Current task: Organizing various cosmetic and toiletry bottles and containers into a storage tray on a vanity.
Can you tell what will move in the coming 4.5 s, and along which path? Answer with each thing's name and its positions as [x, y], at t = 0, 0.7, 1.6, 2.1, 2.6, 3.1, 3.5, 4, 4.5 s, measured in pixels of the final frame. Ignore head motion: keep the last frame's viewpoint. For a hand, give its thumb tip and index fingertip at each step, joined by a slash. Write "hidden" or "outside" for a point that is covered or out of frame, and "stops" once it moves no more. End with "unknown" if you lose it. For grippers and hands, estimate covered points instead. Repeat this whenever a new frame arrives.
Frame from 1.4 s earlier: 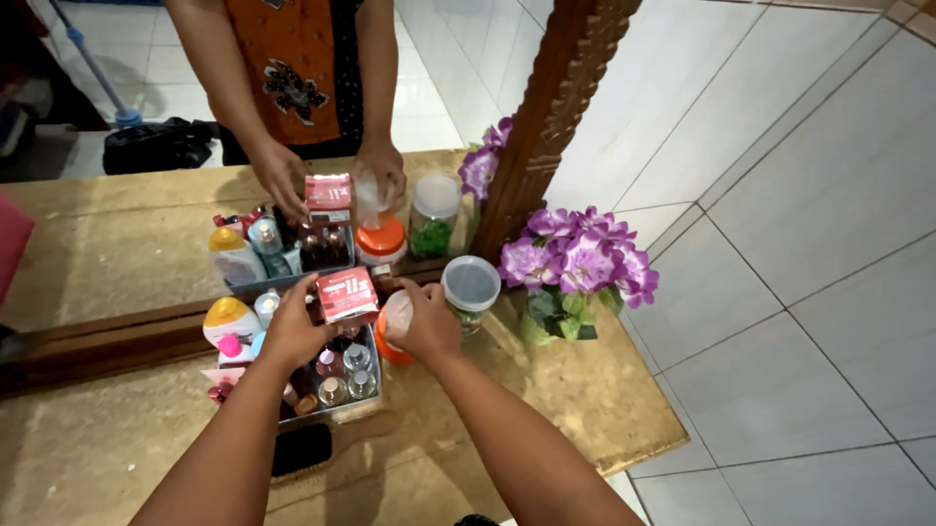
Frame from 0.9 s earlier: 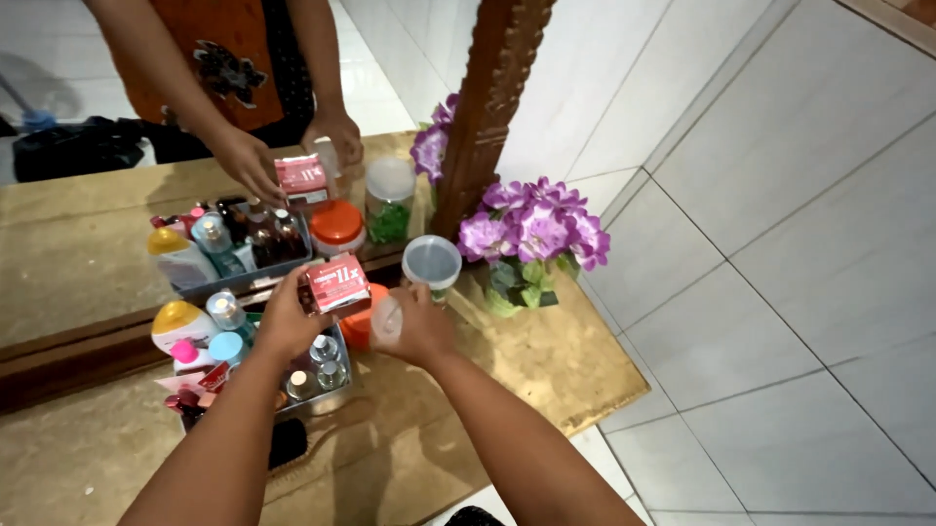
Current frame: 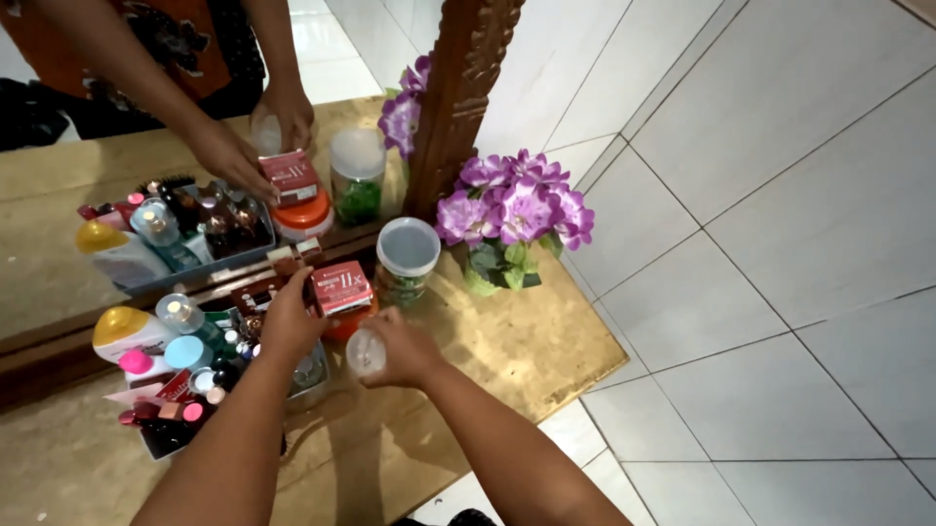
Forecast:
small clear round plastic container: [366, 354] [369, 348] [347, 357] [347, 365] stops
left hand: [337, 324]/[311, 266] [339, 327]/[309, 262] [319, 388]/[321, 352] [332, 378]/[334, 359] [330, 376]/[328, 356] [332, 381]/[329, 354] [331, 377]/[324, 351] [326, 383]/[319, 360] [325, 405]/[310, 352]
right hand: [362, 383]/[363, 324] [365, 378]/[365, 321] [344, 388]/[343, 328] [347, 390]/[344, 343] [345, 387]/[339, 346] [349, 392]/[339, 345] [357, 395]/[342, 341] [358, 405]/[346, 341] [350, 417]/[346, 351]

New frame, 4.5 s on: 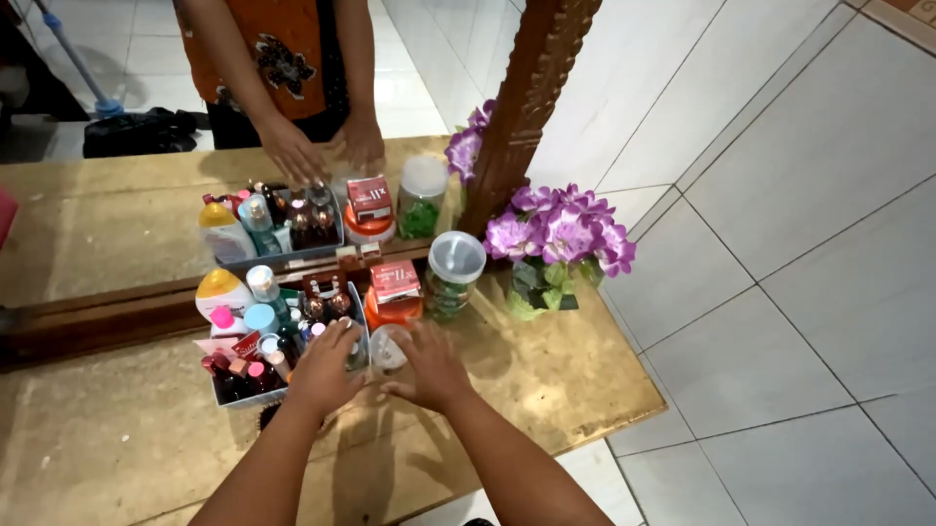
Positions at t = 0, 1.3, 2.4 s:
left hand: [365, 378]/[360, 327] [249, 447]/[195, 359] outside
right hand: [386, 391]/[392, 329] [243, 430]/[241, 370] outside

